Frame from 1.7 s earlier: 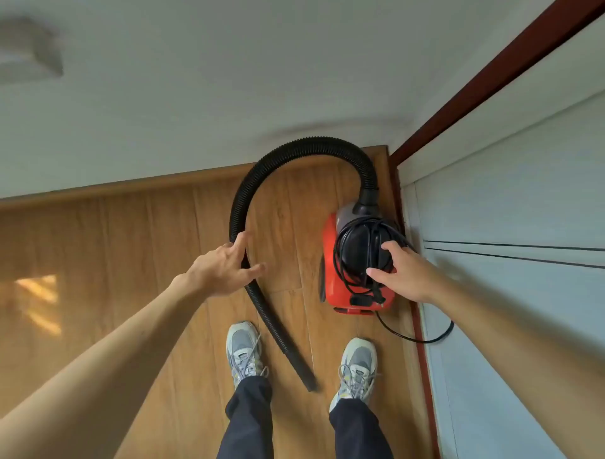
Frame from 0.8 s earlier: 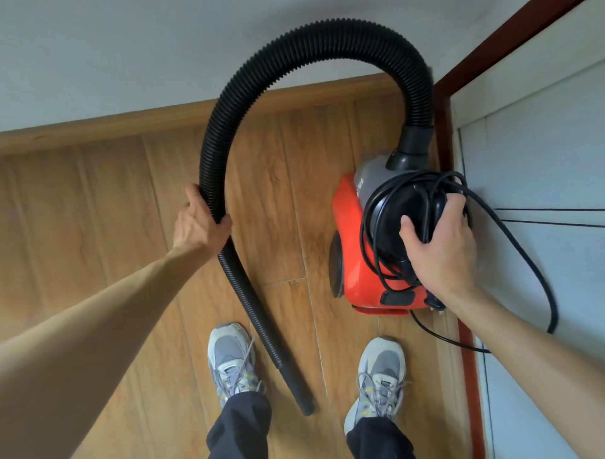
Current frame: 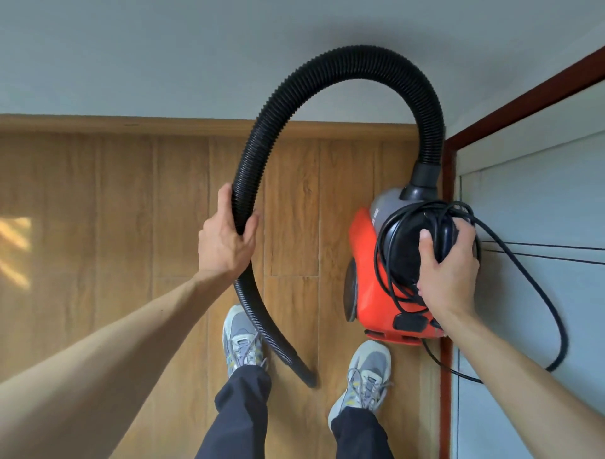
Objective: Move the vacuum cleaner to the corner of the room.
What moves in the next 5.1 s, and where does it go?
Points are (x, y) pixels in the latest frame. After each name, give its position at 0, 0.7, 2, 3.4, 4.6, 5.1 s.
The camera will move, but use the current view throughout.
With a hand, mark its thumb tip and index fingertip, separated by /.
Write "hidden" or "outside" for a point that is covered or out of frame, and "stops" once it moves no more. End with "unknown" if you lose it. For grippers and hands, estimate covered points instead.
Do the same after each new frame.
red canister vacuum cleaner: (406, 270) (426, 297) hidden hidden hidden hidden
black ribbed vacuum hose: (255, 156) outside hidden hidden hidden hidden
left hand: (255, 210)/(235, 187) (101, 255)/(43, 245) unknown
right hand: (427, 229)/(447, 219) (455, 211)/(472, 175) unknown

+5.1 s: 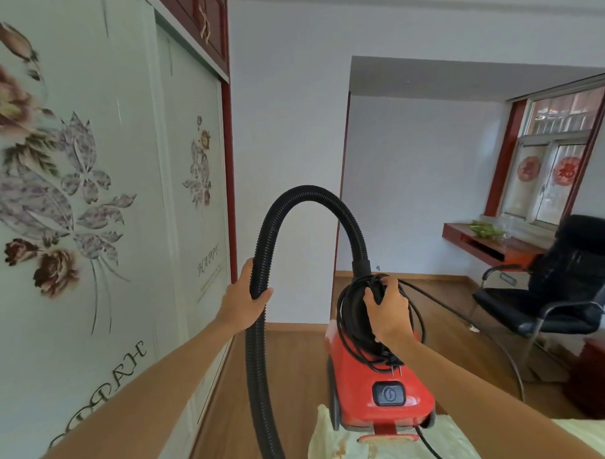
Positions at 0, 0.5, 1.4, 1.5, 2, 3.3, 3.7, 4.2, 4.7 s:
red canister vacuum cleaner: (374, 364) (343, 309) (320, 259) (319, 253) (317, 239) (380, 232) (401, 232) (416, 228) (433, 226)
black ribbed vacuum hose: (264, 251) (269, 230) (277, 208) (277, 205) (281, 198) (360, 195) (377, 197) (399, 197) (412, 197)
black power plug with cord: (394, 363) (355, 307) (328, 258) (326, 251) (323, 237) (384, 232) (405, 232) (421, 227) (437, 226)
left hand: (272, 288)/(257, 255) (274, 255)/(264, 234) (280, 225)/(273, 212) (280, 221)/(273, 208) (284, 211)/(278, 201) (360, 206)/(358, 197) (377, 207)/(375, 199) (397, 206)/(396, 199) (411, 206)/(410, 199)
right hand: (369, 289)/(377, 283) (341, 260)/(346, 257) (321, 227)/(327, 226) (320, 222)/(325, 222) (318, 213)/(322, 213) (386, 212)/(392, 212) (405, 214)/(410, 213) (422, 211)/(427, 210) (438, 210)/(443, 209)

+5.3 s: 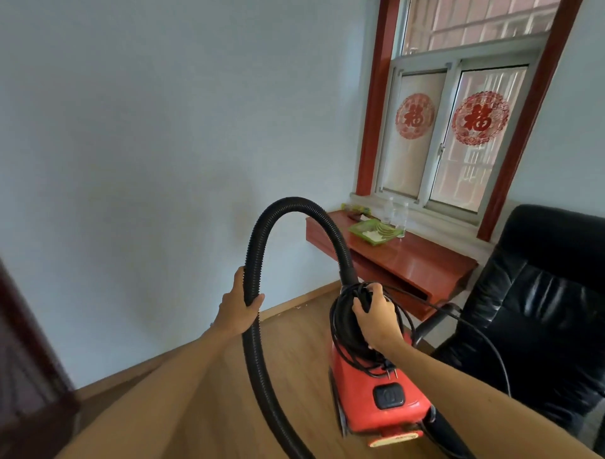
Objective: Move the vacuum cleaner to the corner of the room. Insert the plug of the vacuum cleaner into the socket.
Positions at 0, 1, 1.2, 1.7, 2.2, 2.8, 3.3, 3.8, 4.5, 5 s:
red canister vacuum cleaner: (374, 367) (295, 335) (291, 348) (295, 383) (293, 404) (290, 407) (288, 406) (297, 385) stops
black ribbed vacuum hose: (254, 256) (228, 283) (233, 301) (247, 338) (253, 368) (255, 377) (251, 382) (263, 343) stops
black power plug with cord: (389, 368) (311, 345) (308, 360) (312, 398) (310, 418) stops
left hand: (264, 295)/(246, 266) (233, 316)/(220, 300) (234, 337)/(223, 320) (242, 392)/(230, 378) (248, 417)/(236, 406) (251, 419)/(240, 407) (245, 425)/(231, 417) (242, 389)/(223, 381) (206, 274)/(190, 257) (225, 232)/(213, 209)
right hand: (356, 299)/(365, 288) (290, 309)/(294, 306) (287, 327)/(290, 323) (288, 370)/(290, 366) (286, 392)/(289, 388) (285, 395)/(287, 392) (286, 396)/(288, 391) (276, 381)/(278, 372) (244, 254)/(247, 238) (272, 213)/(275, 193)

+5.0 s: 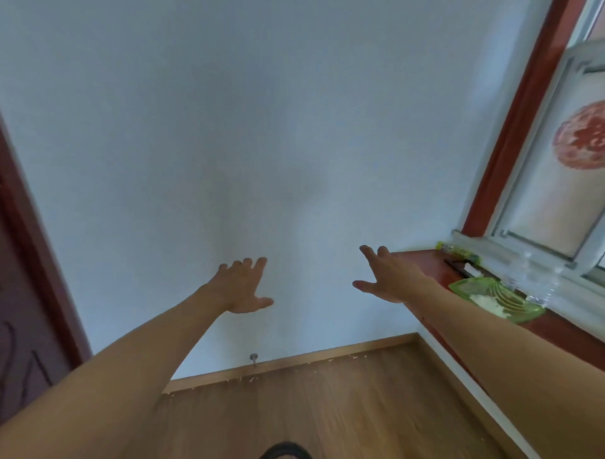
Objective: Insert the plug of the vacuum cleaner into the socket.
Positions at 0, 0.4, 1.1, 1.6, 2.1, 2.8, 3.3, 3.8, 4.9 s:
left hand: (273, 299)/(263, 255) (329, 297)/(316, 246) (434, 296)/(420, 246) (415, 271)/(416, 241) (441, 289)/(448, 259) (467, 357)/(479, 330) (402, 435)/(419, 421) outside outside
right hand: (354, 281)/(363, 245) (420, 291)/(428, 248) (543, 320)/(552, 274) (494, 293)/(521, 265) (533, 329)/(571, 299) (543, 443)/(589, 433) outside outside outside

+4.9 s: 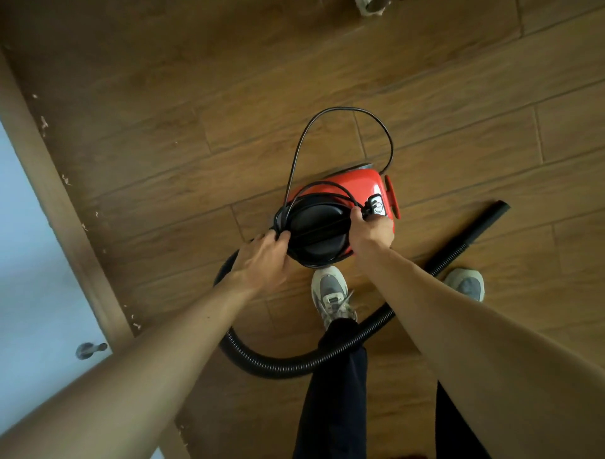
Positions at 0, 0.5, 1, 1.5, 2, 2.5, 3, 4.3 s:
black power plug with cord: (368, 208) (371, 146) outside hidden hidden hidden hidden hidden
left hand: (285, 257)/(287, 237) (280, 234)/(284, 219) (303, 164)/(298, 180) unknown
right hand: (357, 208)/(355, 221) (364, 150)/(362, 172) outside unknown

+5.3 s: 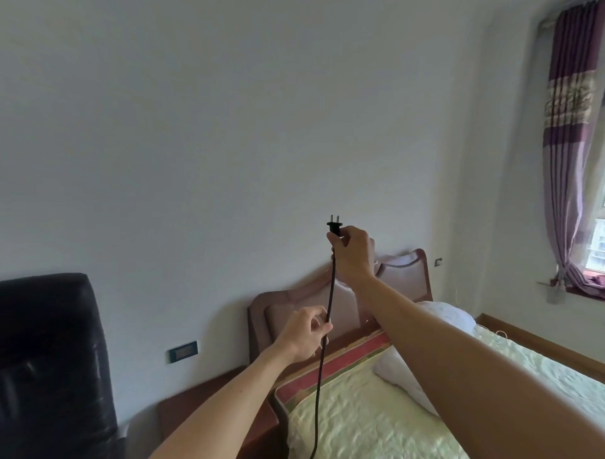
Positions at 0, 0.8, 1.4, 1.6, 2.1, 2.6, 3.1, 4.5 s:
black power plug with cord: (335, 226) (258, 234) (210, 247) (203, 261) (197, 301) (196, 340) (191, 350) (189, 351)
left hand: (331, 322)/(330, 327) (265, 307)/(264, 312) (211, 308)/(211, 312) (202, 318)/(201, 322) (200, 347)/(202, 341) (205, 379)/(205, 374) (200, 387)/(200, 381) (198, 387)/(197, 383)
right hand: (331, 233)/(332, 238) (258, 238)/(256, 245) (210, 252)/(208, 257) (202, 265)/(201, 269) (197, 303)/(196, 308) (195, 342)/(196, 347) (190, 353)/(190, 357) (189, 354)/(189, 358)

